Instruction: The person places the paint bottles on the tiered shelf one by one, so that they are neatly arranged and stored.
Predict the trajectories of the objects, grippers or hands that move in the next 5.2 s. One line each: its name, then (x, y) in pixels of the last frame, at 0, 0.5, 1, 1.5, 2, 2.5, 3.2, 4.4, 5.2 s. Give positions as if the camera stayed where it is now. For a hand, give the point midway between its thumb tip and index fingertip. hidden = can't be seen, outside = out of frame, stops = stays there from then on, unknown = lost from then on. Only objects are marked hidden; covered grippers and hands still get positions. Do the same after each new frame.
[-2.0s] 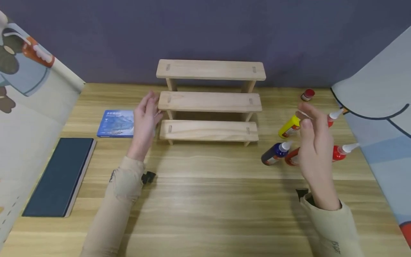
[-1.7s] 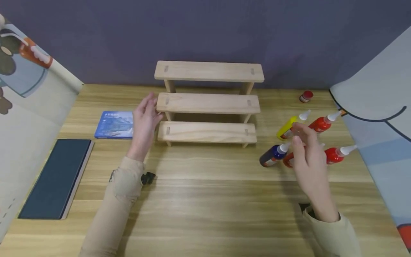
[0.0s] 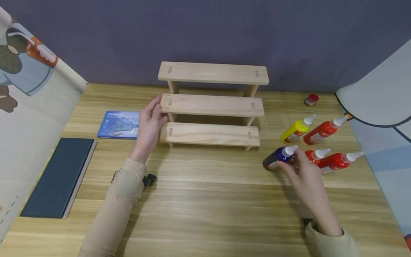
dark blue paint bottle: (277, 158) (280, 143) (274, 127) (269, 109) (264, 97) stops
right hand: (284, 158) (287, 142) (280, 125) (274, 104) (269, 86) (268, 84) (280, 80) (317, 113) (317, 148)

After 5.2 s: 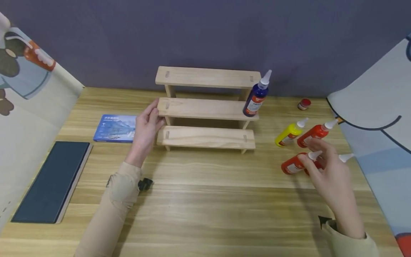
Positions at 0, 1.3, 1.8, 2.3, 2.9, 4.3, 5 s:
orange-red paint bottle: (296, 164) (298, 163) (295, 159) (289, 151) (274, 138) (222, 105) (212, 97)
right hand: (310, 149) (305, 164) (303, 159) (296, 150) (279, 135) (225, 97) (212, 87)

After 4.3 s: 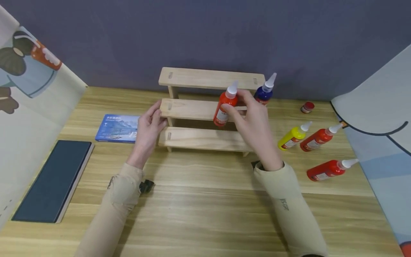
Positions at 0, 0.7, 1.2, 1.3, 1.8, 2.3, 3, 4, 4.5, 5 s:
orange-red paint bottle: (225, 107) (215, 99) stops
right hand: (228, 99) (215, 89) (213, 88) (214, 88) (233, 94) (281, 112) (344, 129) (340, 167) (336, 168) (336, 168)

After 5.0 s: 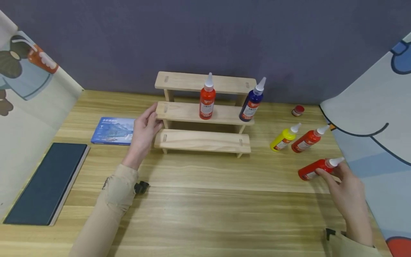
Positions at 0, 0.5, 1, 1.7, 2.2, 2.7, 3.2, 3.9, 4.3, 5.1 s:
red paint bottle: (317, 169) (314, 168) (308, 163) (294, 157) (280, 151) (269, 147) (250, 139) (221, 130) (209, 125) (190, 117)
right hand: (324, 168) (323, 166) (318, 161) (303, 155) (288, 151) (276, 146) (256, 138) (224, 126) (210, 119) (189, 109)

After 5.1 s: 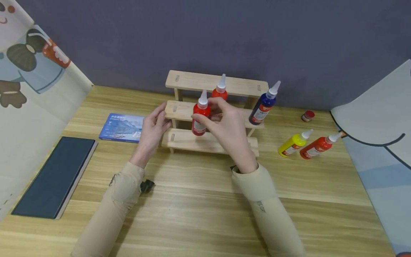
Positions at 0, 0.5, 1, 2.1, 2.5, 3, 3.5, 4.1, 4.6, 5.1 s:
red paint bottle: (201, 117) (187, 109) (181, 106) (176, 99) stops
right hand: (200, 109) (185, 101) (178, 96) (171, 89) (173, 89) (179, 91) (186, 98) (202, 108) (226, 113) (263, 111)

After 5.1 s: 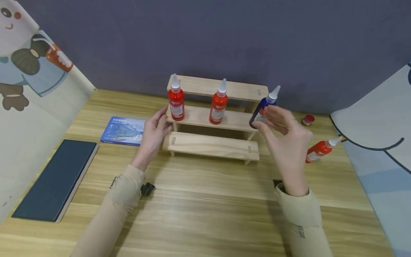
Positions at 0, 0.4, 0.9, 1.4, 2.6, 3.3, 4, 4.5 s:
right hand: (263, 114) (281, 116) (301, 121) (317, 129) (310, 138) (304, 143) stops

